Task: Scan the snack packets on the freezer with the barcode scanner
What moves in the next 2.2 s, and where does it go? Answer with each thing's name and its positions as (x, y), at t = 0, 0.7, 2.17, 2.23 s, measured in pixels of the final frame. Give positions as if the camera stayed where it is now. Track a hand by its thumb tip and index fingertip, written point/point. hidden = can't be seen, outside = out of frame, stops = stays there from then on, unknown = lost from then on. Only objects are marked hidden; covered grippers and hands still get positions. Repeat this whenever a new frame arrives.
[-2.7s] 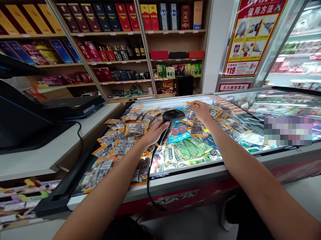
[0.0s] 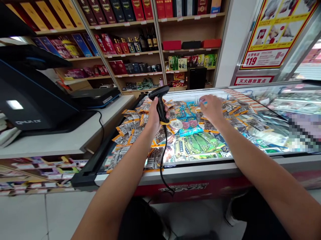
black handheld barcode scanner: (160, 102) (163, 102) (178, 111) (178, 111)
orange-edged clear snack packet: hidden (171, 129) (195, 106) (195, 106)
left hand: (157, 96)/(165, 104) (161, 96)/(168, 106) (180, 109)/(181, 116) (180, 108)/(180, 115)
right hand: (200, 105)/(199, 103) (168, 134)/(171, 129) (195, 105)/(200, 107) (196, 104)/(200, 106)

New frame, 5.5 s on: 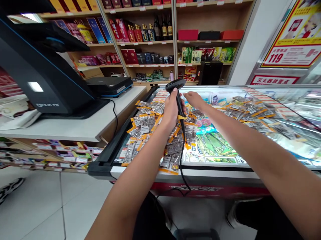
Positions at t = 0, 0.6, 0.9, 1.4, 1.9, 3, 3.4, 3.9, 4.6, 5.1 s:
black handheld barcode scanner: (177, 95) (184, 96) (202, 102) (203, 103) (198, 97) (207, 110) (206, 108) (185, 95) (205, 109) (207, 109)
orange-edged clear snack packet: (187, 105) (206, 99) (222, 95) (221, 94) (246, 101) hidden hidden hidden hidden hidden
orange-edged clear snack packet: hidden hidden hidden hidden hidden hidden hidden (192, 124) (223, 96) (230, 96)
left hand: (175, 85)/(181, 96) (185, 89)/(188, 99) (202, 99)/(203, 114) (204, 102)/(203, 113) (199, 91)/(201, 101) (210, 110)/(205, 117) (208, 105)/(203, 114) (183, 84)/(191, 96) (208, 109)/(203, 116) (209, 109)/(203, 117)
right hand: (183, 94)/(183, 100) (206, 98)/(209, 99) (224, 94)/(227, 95) (222, 96)/(227, 97) (246, 99)/(256, 91) (225, 97)/(226, 88) (233, 93)/(239, 83) (196, 129)/(195, 124) (226, 97)/(228, 93) (236, 92)/(235, 88)

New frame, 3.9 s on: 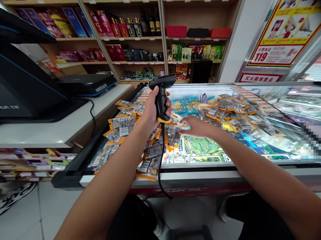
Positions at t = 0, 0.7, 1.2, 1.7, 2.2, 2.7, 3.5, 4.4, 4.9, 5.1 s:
black handheld barcode scanner: (161, 94) (184, 109) (186, 109) (182, 104) (180, 104) (171, 98) (186, 112) (165, 97) (168, 99) (173, 101)
orange-edged clear snack packet: (176, 125) (205, 95) (213, 94) (241, 88) (237, 98) hidden hidden hidden hidden hidden
orange-edged clear snack packet: hidden hidden hidden hidden hidden (172, 132) (208, 95) hidden hidden hidden
orange-edged clear snack packet: hidden hidden hidden hidden hidden hidden hidden (176, 120) (180, 115) (196, 105)
left hand: (157, 82)/(170, 96) (186, 109)/(183, 117) (187, 110)/(182, 118) (183, 103)/(180, 112) (182, 101)/(180, 112) (171, 90)/(178, 102) (188, 112)/(186, 121) (164, 86)/(170, 99) (169, 90)/(173, 102) (175, 94)/(177, 107)
right hand: (179, 130)/(179, 125) (208, 96)/(210, 92) (218, 91)/(218, 86) (242, 88)/(244, 83) (205, 115)/(206, 107) (169, 133)/(173, 128) (209, 92)/(212, 94) (170, 125)/(176, 115) (181, 116)/(185, 116) (196, 101)/(200, 106)

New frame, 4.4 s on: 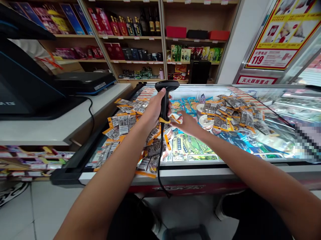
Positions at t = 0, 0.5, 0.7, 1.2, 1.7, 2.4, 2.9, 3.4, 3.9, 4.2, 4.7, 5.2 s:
black handheld barcode scanner: (166, 96) (168, 98) (174, 100) (188, 111) (172, 98) (159, 93) (184, 111) (188, 110) (178, 100) (176, 98) (173, 98) (176, 99)
orange-edged clear snack packet: (176, 119) (179, 114) (195, 104) (205, 96) (219, 101) hidden hidden hidden hidden hidden hidden hidden
orange-edged clear snack packet: hidden hidden hidden hidden hidden (166, 131) (206, 103) (205, 113) (217, 95) (236, 93) hidden hidden
orange-edged clear snack packet: hidden hidden hidden hidden hidden hidden (165, 142) (165, 142) (165, 142) (165, 142) (170, 142) (193, 108)
left hand: (165, 86)/(170, 98) (170, 89)/(173, 101) (176, 94)/(177, 105) (191, 110)/(187, 122) (172, 88)/(177, 101) (155, 83)/(167, 94) (186, 112)/(183, 119) (188, 112)/(185, 118) (181, 98)/(179, 107) (178, 94)/(178, 104) (176, 93)/(177, 103) (179, 96)/(177, 106)
right hand: (169, 124)/(176, 114) (181, 115)/(184, 116) (195, 101)/(199, 105) (204, 95)/(210, 98) (219, 99)/(227, 88) (167, 139)/(164, 128) (210, 93)/(207, 93) (205, 99)/(204, 100) (229, 90)/(227, 89) (237, 93)/(236, 90) (170, 148)/(171, 137) (195, 103)/(196, 102)

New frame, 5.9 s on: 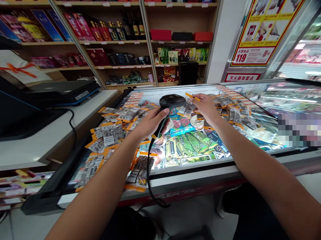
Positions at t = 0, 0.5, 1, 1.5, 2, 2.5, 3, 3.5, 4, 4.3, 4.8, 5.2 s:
black handheld barcode scanner: (168, 110) (154, 102) (142, 99) (144, 100) (163, 111) (162, 107) (154, 103) (133, 95) (133, 96) (139, 98) (160, 109) (157, 105)
orange-edged clear snack packet: (191, 104) (223, 91) hidden hidden hidden hidden hidden hidden hidden hidden hidden hidden
orange-edged clear snack packet: (144, 168) (144, 168) (144, 168) (155, 149) (183, 108) (186, 104) (223, 90) hidden hidden hidden hidden hidden
orange-edged clear snack packet: hidden hidden hidden hidden hidden hidden hidden (148, 130) (159, 125) (167, 127) (188, 100) (189, 103)
left hand: (170, 110)/(168, 117) (153, 94)/(160, 106) (137, 87)/(152, 101) (142, 88)/(153, 102) (165, 106)/(164, 118) (162, 104)/(163, 116) (154, 95)/(160, 106) (126, 83)/(143, 96) (126, 86)/(142, 97) (133, 88)/(147, 99) (161, 101)/(166, 112) (156, 96)/(164, 108)
right hand: (190, 97)/(192, 98) (221, 89)/(223, 87) (148, 163)/(153, 150) (158, 147)/(161, 137) (184, 106)/(186, 101) (189, 101)/(191, 94) (224, 90)/(227, 89) (153, 143)/(147, 131) (160, 131)/(165, 130) (165, 130)/(168, 123) (188, 100)/(190, 96) (191, 105)/(193, 94)

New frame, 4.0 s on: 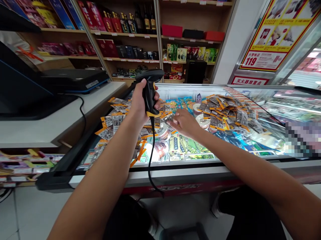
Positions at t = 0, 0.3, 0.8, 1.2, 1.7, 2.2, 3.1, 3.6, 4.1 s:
black handheld barcode scanner: (149, 87) (154, 90) (173, 102) (171, 98) (163, 94) (152, 92) (177, 105) (175, 100) (157, 91)
orange-edged clear snack packet: (168, 119) (174, 122) (197, 97) (198, 101) hidden hidden hidden hidden hidden
orange-edged clear snack packet: hidden hidden hidden hidden hidden (170, 108) (191, 109) (192, 109) hidden
left hand: (144, 76)/(157, 89) (150, 79)/(161, 91) (175, 94)/(178, 106) (171, 88)/(176, 102) (162, 83)/(169, 97) (147, 79)/(158, 92) (180, 103)/(178, 111) (177, 96)/(176, 107) (155, 81)/(162, 94)
right hand: (168, 124)/(173, 124) (173, 124)/(175, 118) (198, 97)/(200, 93) (200, 102)/(203, 92) (182, 116)/(184, 105) (172, 111)/(172, 107) (195, 95)/(193, 95) (195, 99)/(193, 98) (177, 121)/(182, 118)

